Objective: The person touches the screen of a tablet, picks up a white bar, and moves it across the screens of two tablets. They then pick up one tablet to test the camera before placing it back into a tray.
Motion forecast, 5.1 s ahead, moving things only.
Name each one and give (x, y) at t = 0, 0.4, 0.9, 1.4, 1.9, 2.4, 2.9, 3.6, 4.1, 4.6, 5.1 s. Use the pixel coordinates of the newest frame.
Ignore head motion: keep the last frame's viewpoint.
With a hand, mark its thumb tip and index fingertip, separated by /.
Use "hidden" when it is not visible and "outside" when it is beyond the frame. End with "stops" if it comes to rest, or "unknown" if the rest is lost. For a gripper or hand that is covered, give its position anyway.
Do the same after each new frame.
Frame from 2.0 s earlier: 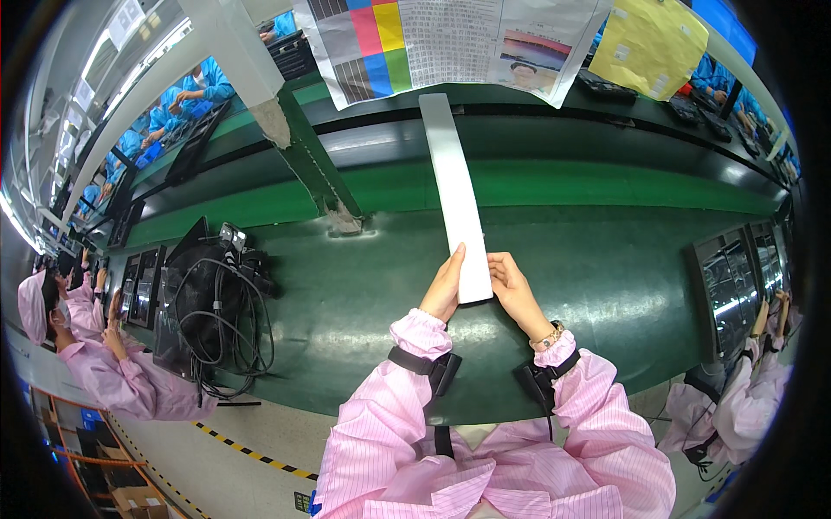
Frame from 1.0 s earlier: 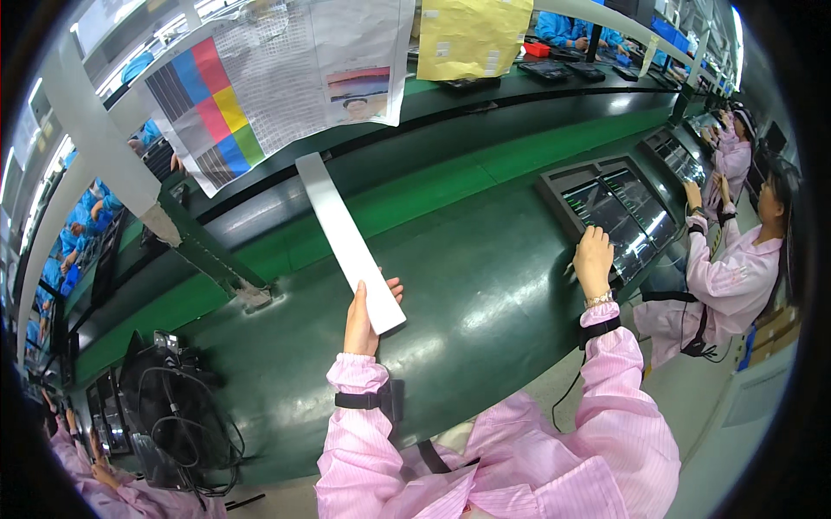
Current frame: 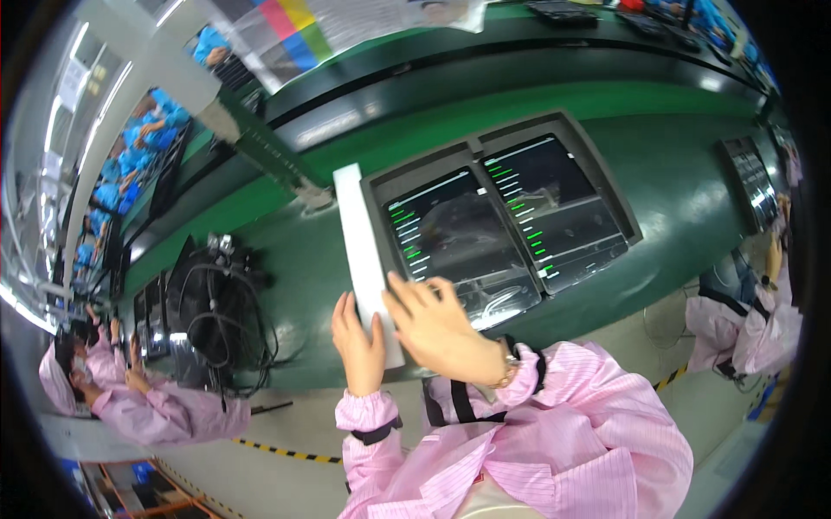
white foam bar: (362, 259) (356, 241) (357, 240) (355, 240) (359, 244) (456, 221) (498, 219) (597, 181) (597, 176) (627, 170) (617, 173)
left hand: (376, 318)/(351, 295) (401, 270)/(394, 238) (434, 320)/(392, 266) (423, 344)/(389, 284) (393, 333)/(369, 292) (469, 324)/(445, 289) (413, 338)/(414, 317) (534, 321)/(537, 291) (534, 311)/(534, 281) (406, 255)/(396, 225) (403, 245)/(390, 220)
right hand: (407, 328)/(399, 289) (538, 258)/(538, 223) (538, 223)/(538, 183) (523, 215)/(525, 179) (540, 243)/(537, 198) (492, 336)/(481, 313) (536, 303)/(525, 301) (644, 248)/(636, 228) (648, 242)/(640, 223) (662, 236)/(661, 218) (645, 214)/(646, 194)

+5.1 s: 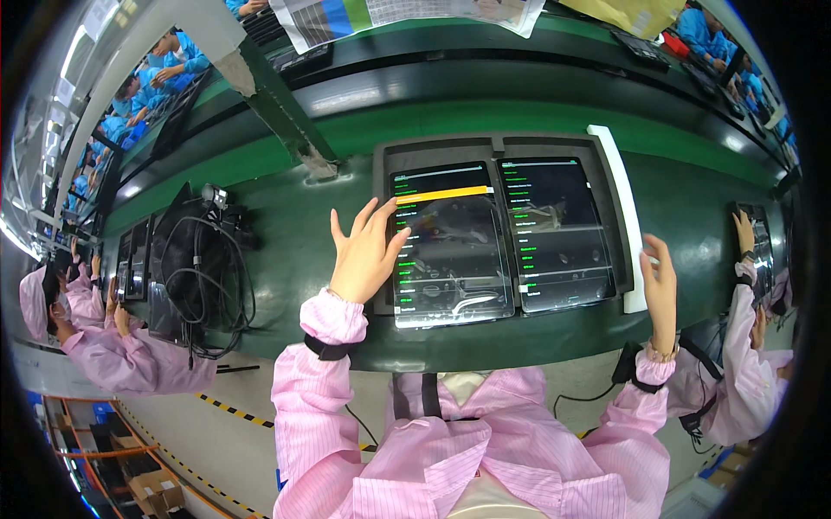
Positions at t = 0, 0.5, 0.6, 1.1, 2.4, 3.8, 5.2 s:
black tablet: (452, 243) (452, 243) (452, 243) (455, 246) (437, 304) (361, 59) (426, 151)
left hand: (399, 236)/(391, 207) (381, 317)/(385, 338) (381, 318)/(392, 330) (380, 259)/(409, 279) (363, 344)/(388, 334) (339, 173)/(301, 123) (337, 209)/(296, 157)
right hand: (646, 254)/(650, 235) (559, 217)/(543, 184) (559, 216)/(543, 184) (581, 239)/(576, 205) (554, 216)/(517, 232) (463, 19)/(443, 33) (541, 129)/(528, 145)

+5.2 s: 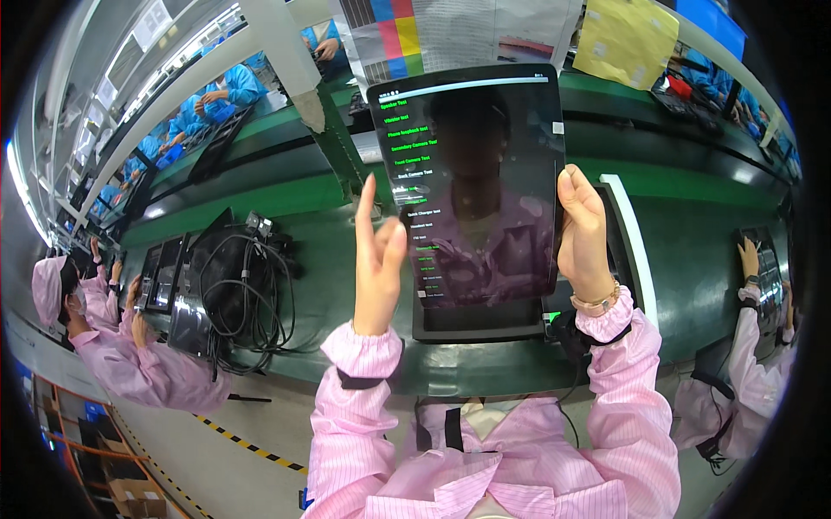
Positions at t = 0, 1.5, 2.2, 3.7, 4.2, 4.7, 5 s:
black tablet: (476, 188) (443, 199) (442, 199) (481, 284) (474, 261) stops
black tablet: (556, 315) (556, 315) (556, 315) (556, 315) (556, 315) (591, 248) (596, 253)
left hand: (403, 229)/(368, 185) (412, 330)/(363, 273) (409, 329)/(363, 274) (420, 294)/(439, 291) (418, 255)/(436, 257) (430, 250)/(422, 235) (484, 296)/(486, 270)
right hand: (563, 172)/(553, 185) (557, 188)/(533, 178) unknown

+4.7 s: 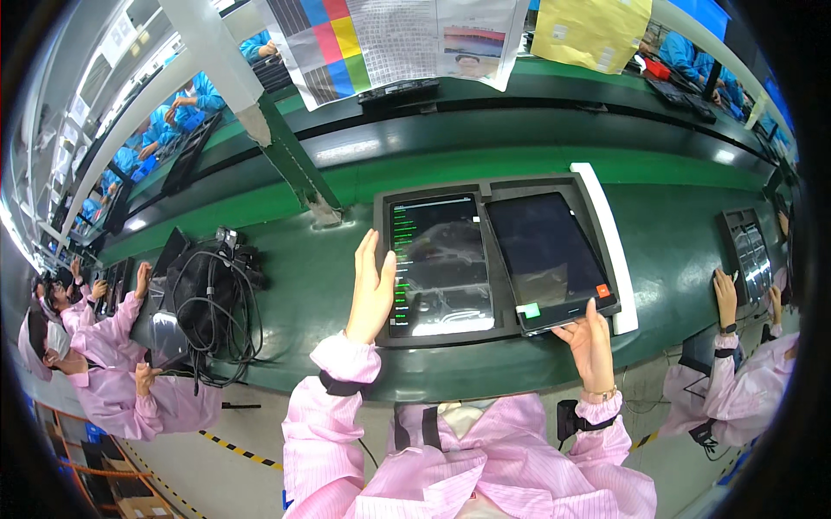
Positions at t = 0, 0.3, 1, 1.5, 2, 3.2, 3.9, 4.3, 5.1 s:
black tablet: (549, 259) (553, 267) (441, 299) (441, 324) (401, 244) (379, 125) (404, 216) (413, 212) (385, 211)
left hand: (389, 256)/(383, 240) (446, 302)/(448, 274) (392, 332)/(399, 303) (397, 343)/(407, 315) (357, 284)/(359, 254) (362, 222)/(366, 205) (340, 206)/(326, 179) (374, 290)/(329, 234) (378, 332)/(325, 267)
right hand: (596, 301)/(575, 311) (584, 317)/(578, 308) (529, 283)/(517, 240) (528, 239)/(526, 201) (494, 204)/(464, 203) (470, 65)/(453, 78) (507, 160)/(500, 177) (522, 160)/(514, 180) (527, 153)/(493, 152)

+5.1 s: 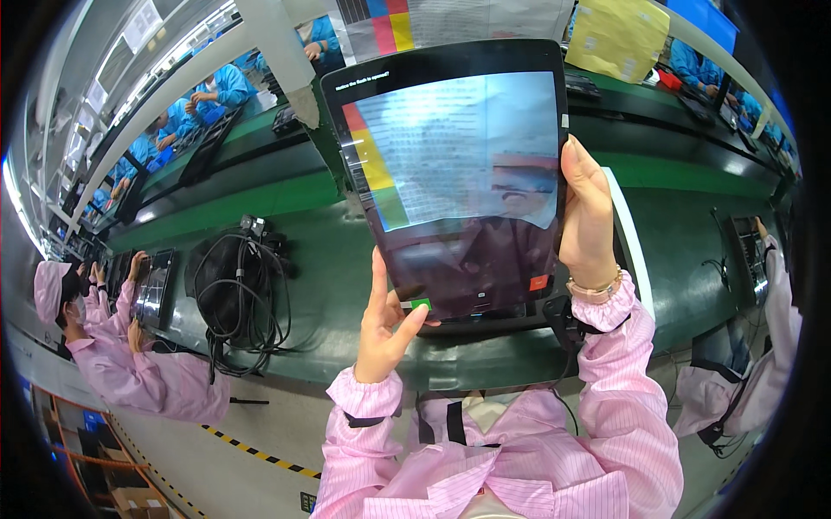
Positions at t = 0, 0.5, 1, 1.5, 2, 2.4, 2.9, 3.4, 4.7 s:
black tablet: (457, 182) (455, 181) (456, 183) (456, 182) (455, 183) (456, 182) (469, 209) (497, 258) (580, 247)
left hand: (424, 312)/(372, 248) (422, 310)/(372, 249) (422, 313)/(374, 251) (421, 311)/(374, 248) (421, 313)/(371, 249) (422, 314)/(370, 249) (396, 291)/(398, 253) (431, 296)/(451, 283) (547, 256)/(545, 243)
right hand: (570, 143)/(541, 142) (565, 140)/(540, 149) (569, 143)/(535, 141) (563, 141)/(548, 154) (567, 143)/(532, 134) (566, 141)/(545, 149) (566, 171)/(533, 161) (598, 172)/(576, 160) (550, 338)/(531, 343)

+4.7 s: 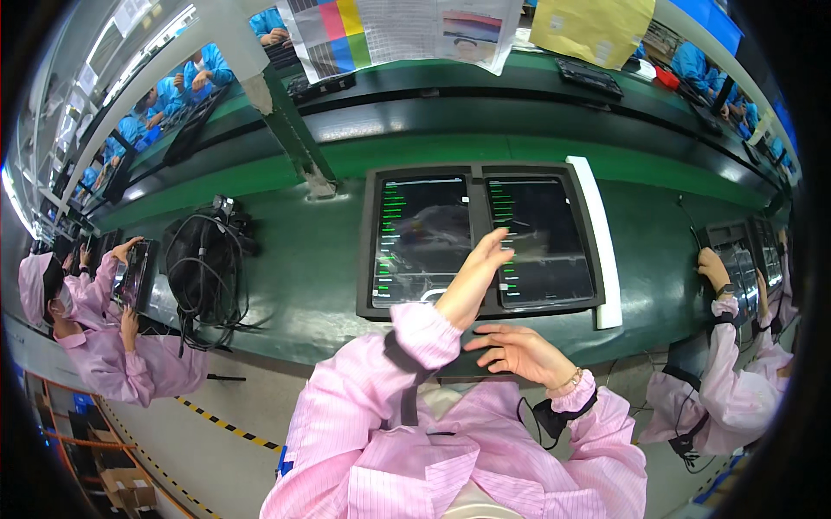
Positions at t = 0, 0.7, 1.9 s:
dark foam tray: (482, 240) (458, 145) (436, 124)
left hand: (502, 248)/(504, 234) (342, 318)/(360, 305) (383, 218)/(392, 214)
right hand: (502, 333)/(482, 336) (464, 183)/(444, 189) (523, 211)/(513, 206)

